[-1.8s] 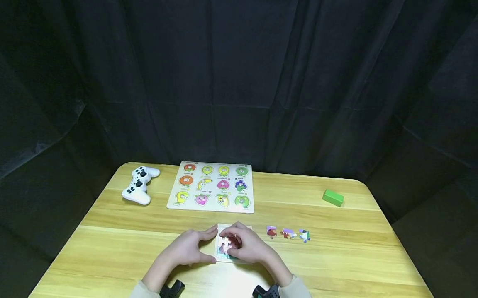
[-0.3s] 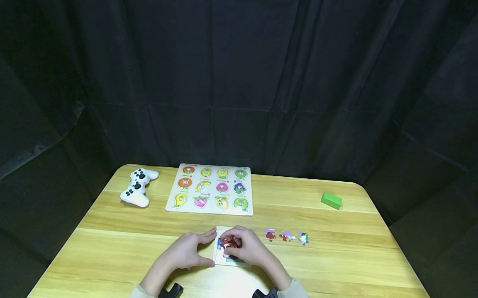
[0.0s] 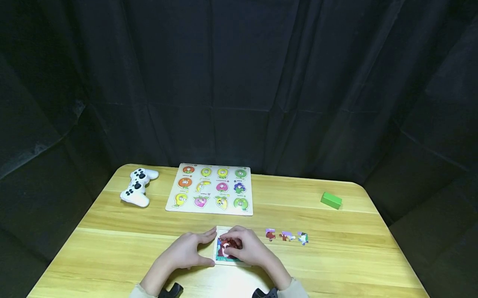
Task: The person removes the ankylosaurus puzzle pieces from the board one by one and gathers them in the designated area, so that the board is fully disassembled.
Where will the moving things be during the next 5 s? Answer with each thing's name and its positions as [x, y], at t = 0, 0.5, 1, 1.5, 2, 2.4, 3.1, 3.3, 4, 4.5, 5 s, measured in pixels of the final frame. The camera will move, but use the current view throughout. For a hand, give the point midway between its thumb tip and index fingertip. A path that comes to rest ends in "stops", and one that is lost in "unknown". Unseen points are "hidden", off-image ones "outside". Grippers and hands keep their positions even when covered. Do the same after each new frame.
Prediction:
blue, red and white puzzle piece: [224, 245] [224, 245] [224, 244] [225, 242] [233, 256] [233, 256] [230, 240] [230, 238] [227, 243] stops
right hand: [231, 239] [232, 239] [232, 238] [235, 235] [243, 232] [240, 250] [237, 234] [239, 231] [239, 236] [236, 238] [238, 239]

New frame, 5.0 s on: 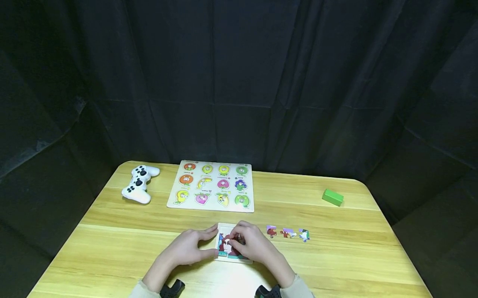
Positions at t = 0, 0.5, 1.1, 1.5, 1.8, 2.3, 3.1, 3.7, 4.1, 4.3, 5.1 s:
blue, red and white puzzle piece: [226, 239] [226, 239] [225, 239] [226, 240] [227, 240] [226, 239] [226, 239] [225, 239] [225, 239] [226, 238] [250, 231]
right hand: [239, 236] [239, 235] [235, 234] [236, 233] [236, 231] [236, 232] [236, 232] [236, 231] [236, 231] [236, 231] [261, 228]

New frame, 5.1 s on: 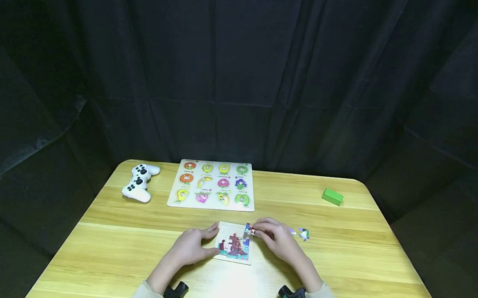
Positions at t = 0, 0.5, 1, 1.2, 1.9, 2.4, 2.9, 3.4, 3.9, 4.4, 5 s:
blue, red and white puzzle piece: [250, 230] [276, 244] stops
right hand: [261, 227] [287, 240] [284, 242] [284, 242] [283, 242] [279, 233] [237, 247] [237, 245] [238, 240] stops

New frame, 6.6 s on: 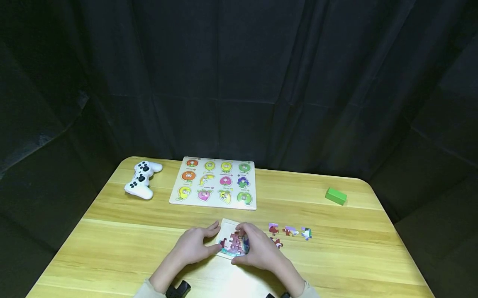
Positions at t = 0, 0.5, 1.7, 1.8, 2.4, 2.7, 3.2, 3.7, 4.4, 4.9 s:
dark red puzzle piece: [235, 240] [235, 240] [236, 238] [236, 237] [237, 236] [236, 236] [235, 236] [236, 237] [259, 232] [294, 244]
right hand: [242, 240] [239, 234] [244, 234] [243, 235] [243, 234] [244, 236] [244, 234] [243, 233] [268, 229] [302, 242]

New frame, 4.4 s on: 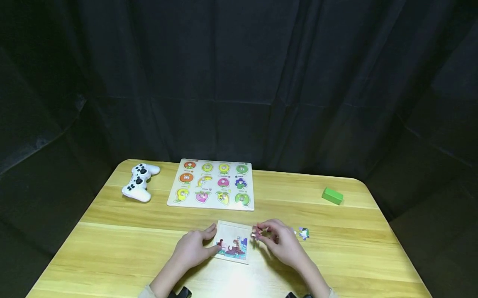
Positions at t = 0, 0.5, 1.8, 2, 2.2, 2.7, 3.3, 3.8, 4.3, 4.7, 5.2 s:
dark red puzzle piece: [257, 233] [292, 244] stops
right hand: [266, 229] [300, 241] [299, 242] [300, 238] [288, 234] [248, 238] [245, 239] [245, 238] [247, 237] stops

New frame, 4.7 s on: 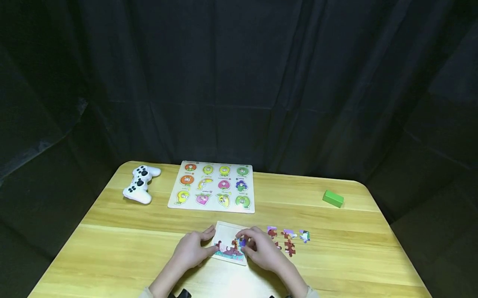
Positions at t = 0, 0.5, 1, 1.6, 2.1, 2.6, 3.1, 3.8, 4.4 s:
blue and purple puzzle piece: [240, 243] [240, 242] [240, 242] [239, 243] [239, 243] [254, 238] [304, 245] [306, 250] [306, 251]
right hand: [248, 238] [248, 237] [248, 238] [247, 239] [248, 237] [264, 235] [311, 242] [314, 246] [314, 246]

